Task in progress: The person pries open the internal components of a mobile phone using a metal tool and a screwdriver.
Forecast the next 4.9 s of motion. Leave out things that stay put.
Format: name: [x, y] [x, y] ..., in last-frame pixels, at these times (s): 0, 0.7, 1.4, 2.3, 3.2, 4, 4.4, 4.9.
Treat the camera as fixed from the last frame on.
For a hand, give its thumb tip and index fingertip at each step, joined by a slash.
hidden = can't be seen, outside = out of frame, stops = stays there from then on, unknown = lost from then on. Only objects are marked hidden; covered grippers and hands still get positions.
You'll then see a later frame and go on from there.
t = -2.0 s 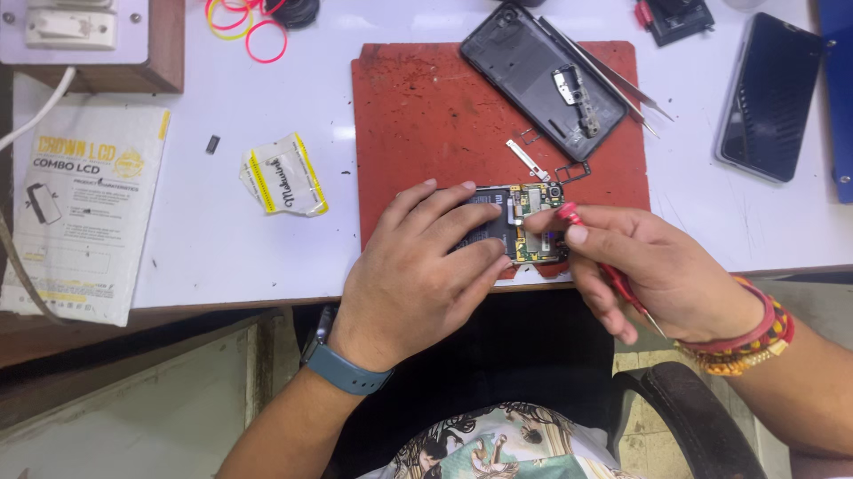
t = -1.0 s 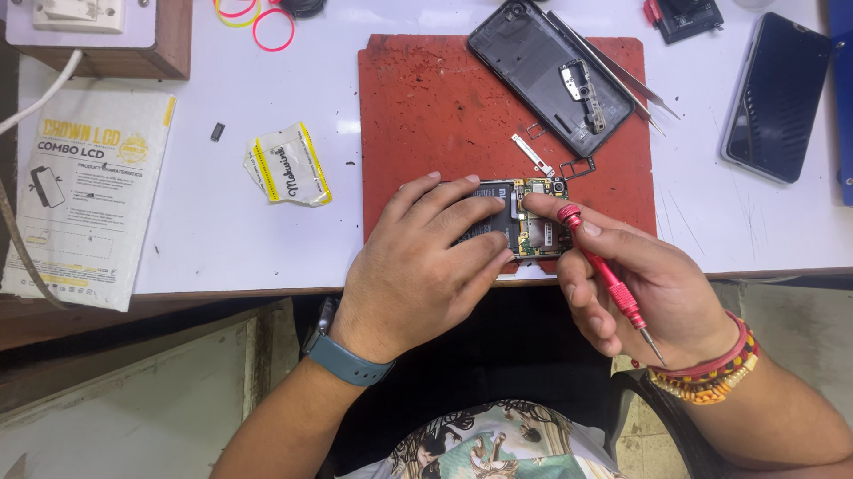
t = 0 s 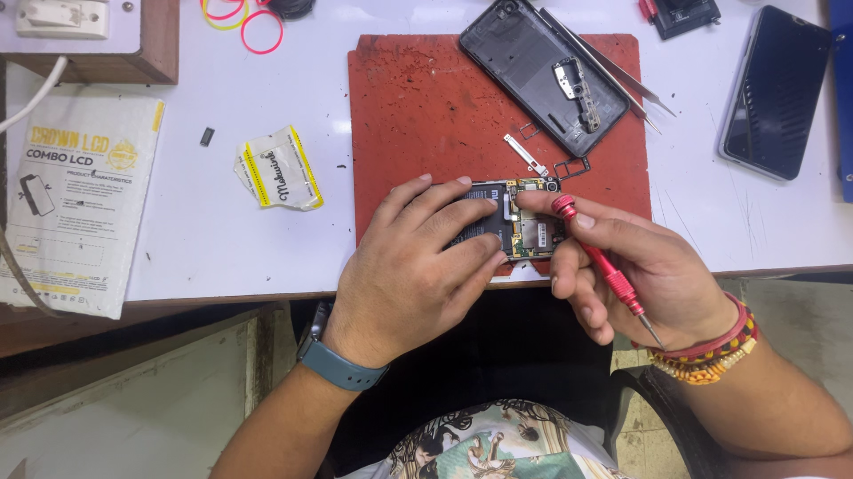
red precision screwdriver: [606, 269] [600, 292] [584, 335] [570, 328] [547, 331] [637, 249] [614, 240] [606, 240]
left hand: [497, 261]/[490, 247] [497, 263]/[490, 245] [482, 250]/[489, 191] [395, 201]/[379, 139] [416, 210]/[401, 144] [425, 215]/[436, 178] [426, 217]/[437, 184] [428, 219]/[439, 187]
right hand: [594, 214]/[527, 202] [589, 238]/[531, 206] [569, 292]/[524, 243] [560, 275]/[517, 232] [531, 300]/[516, 230] [635, 245]/[626, 237] [603, 241]/[599, 232] [584, 247]/[589, 230]

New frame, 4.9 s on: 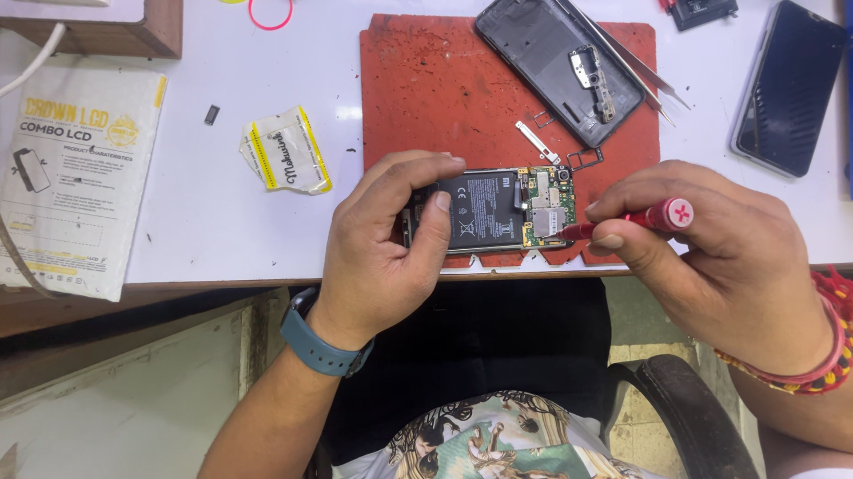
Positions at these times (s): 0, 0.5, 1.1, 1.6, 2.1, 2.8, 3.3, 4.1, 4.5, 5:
red precision screwdriver: [624, 225] [625, 223] [613, 232] [575, 237] [570, 236] [571, 238] [571, 236] [572, 233] [590, 228] [654, 76]
left hand: [440, 199]/[453, 166] [440, 193]/[436, 142] [439, 194]/[440, 139] [439, 195]/[441, 143] [439, 197]/[445, 147] [443, 199]/[449, 152] stops
right hand: [601, 232]/[605, 215] [602, 232]/[606, 212] [589, 249]/[609, 229] [612, 268]/[604, 237] [637, 271]/[570, 232] [635, 267]/[595, 237] [639, 268]/[565, 229] [615, 270]/[578, 234] [610, 258]/[603, 223] [632, 82]/[639, 59]

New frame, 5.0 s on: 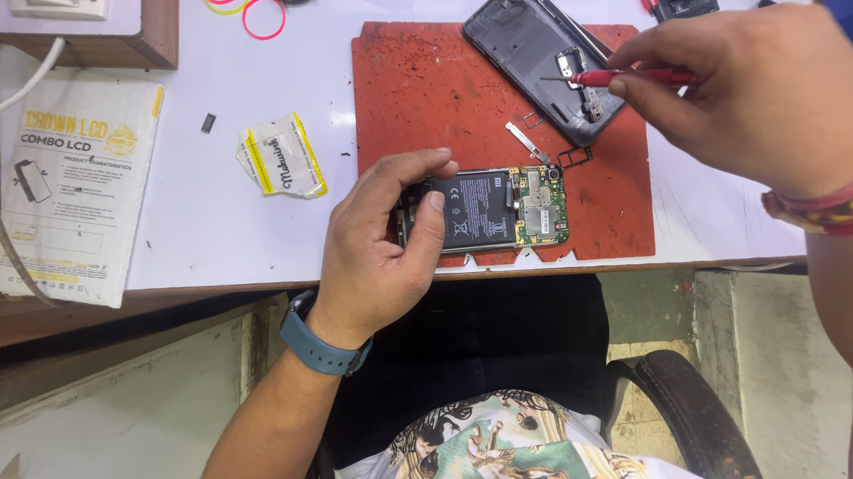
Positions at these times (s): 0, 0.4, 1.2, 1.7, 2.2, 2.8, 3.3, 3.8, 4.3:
red precision screwdriver: [637, 79] [600, 118] [593, 122] [641, 91] [648, 157] [651, 196] [724, 281] [655, 286] [646, 299]
left hand: [434, 198]/[442, 157] [434, 199]/[443, 160] [434, 200]/[443, 161] [436, 198]/[445, 162] [439, 202]/[448, 167] [520, 277]/[536, 203] [519, 273]/[515, 218] stops
right hand: [616, 84]/[622, 62] [616, 130]/[564, 84] [605, 142]/[564, 84] [655, 117]/[644, 64] [614, 177]/[606, 152] [670, 204]/[643, 163] [683, 276]/[665, 248] [611, 273]/[637, 271] [596, 282]/[627, 285]

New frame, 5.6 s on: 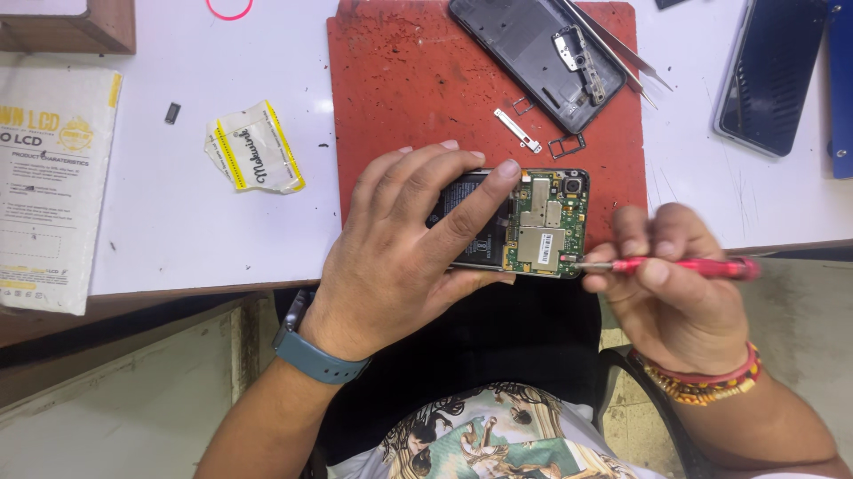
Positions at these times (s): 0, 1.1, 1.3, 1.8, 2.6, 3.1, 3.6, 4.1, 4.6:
opened phone with exposed battery and circuit board: [492, 221] [479, 219] [477, 219] [478, 219] [471, 214] stops
red precision screwdriver: [669, 267] [722, 235] [785, 134] [664, 51] [664, 83] stops
long metal tweezers: [610, 44] [610, 44] [610, 44] [610, 44] [643, 67] [765, 118] [698, 246] [691, 291] [653, 338]
left hand: [506, 289]/[514, 170] [505, 274]/[491, 173] [506, 278]/[492, 178] [506, 278]/[496, 180] [509, 275]/[513, 199] [503, 269]/[513, 234] [506, 272]/[512, 235] [507, 271]/[515, 234] [514, 282]/[511, 173]
right hand: [651, 268]/[667, 271] [677, 210]/[709, 201] [723, 106]/[716, 164] [673, 57]/[676, 47] [659, 70]/[653, 37] [727, 138]/[760, 103] [613, 253]/[645, 242] [601, 265]/[627, 267] [581, 274]/[613, 289]

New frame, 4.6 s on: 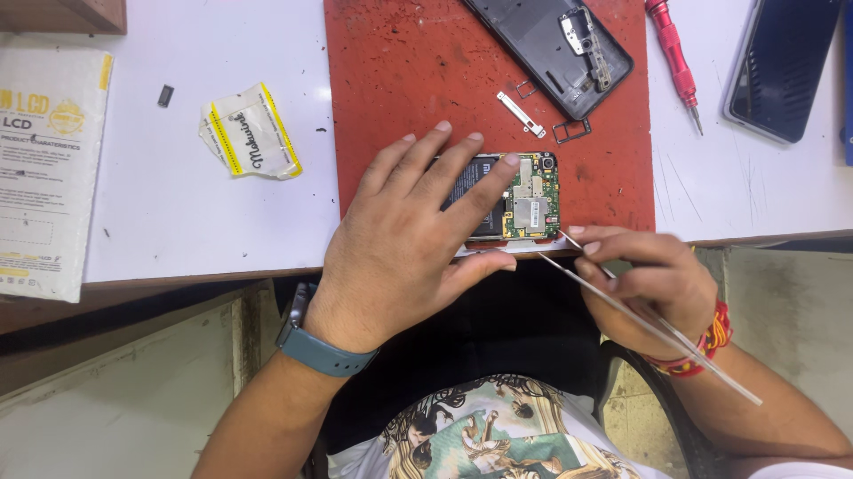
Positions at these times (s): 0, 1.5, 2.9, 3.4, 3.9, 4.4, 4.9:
opened phone with exposed battery and circuit board: [473, 197] [472, 201] [489, 224] stops
long metal tweezers: [653, 323] [595, 319] [730, 250] [726, 240] [718, 254] [712, 262] [716, 253]
left hand: [513, 270]/[510, 158] [509, 264]/[501, 169] [508, 248]/[537, 229] [509, 251]/[533, 234] [509, 249]/[536, 231] [508, 248]/[531, 233] [506, 244]/[514, 241]
right hand: [581, 262]/[613, 276] [550, 262]/[573, 271] [675, 236]/[702, 223] [666, 227]/[690, 219] [641, 223]/[681, 214] [628, 224]/[671, 221] [637, 221]/[681, 215]

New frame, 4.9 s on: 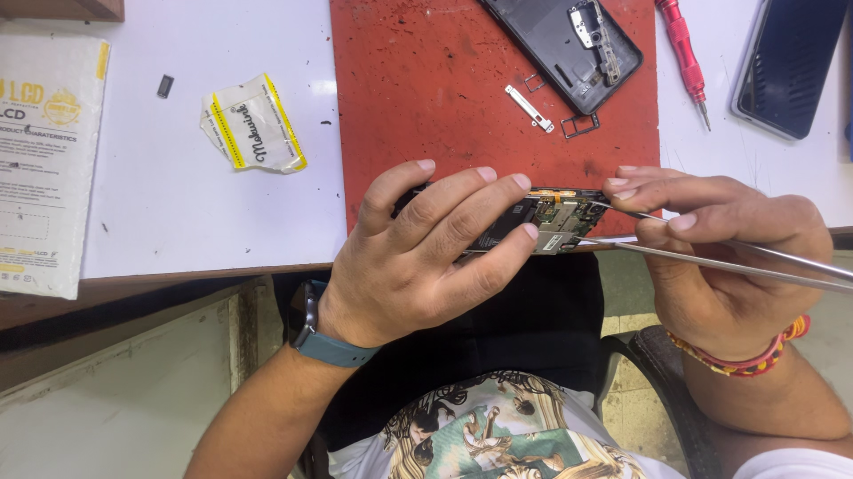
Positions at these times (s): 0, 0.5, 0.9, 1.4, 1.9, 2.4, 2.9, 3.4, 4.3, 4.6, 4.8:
long metal tweezers: [730, 251] [725, 238] [735, 220] [738, 234] [721, 272] [738, 205] [737, 192] [735, 186] [766, 254] [769, 243] [768, 242]
left hand: [513, 239]/[522, 236] [500, 241]/[514, 234] [505, 239]/[515, 235] [503, 239]/[514, 235] [494, 242]/[494, 254] [513, 270]/[481, 262] [513, 272]/[478, 268] [511, 268]/[482, 265] [508, 255]/[500, 234] [510, 263]/[498, 223] [512, 267]/[502, 218]
right hand: [647, 217]/[693, 211] [624, 209]/[657, 201] [664, 198]/[715, 193] [658, 202]/[705, 201] [641, 216]/[692, 219] [663, 198]/[708, 180] [671, 197]/[700, 185] [663, 186]/[693, 181] [729, 231]/[765, 219] [733, 228]/[763, 216] [729, 229]/[764, 207]

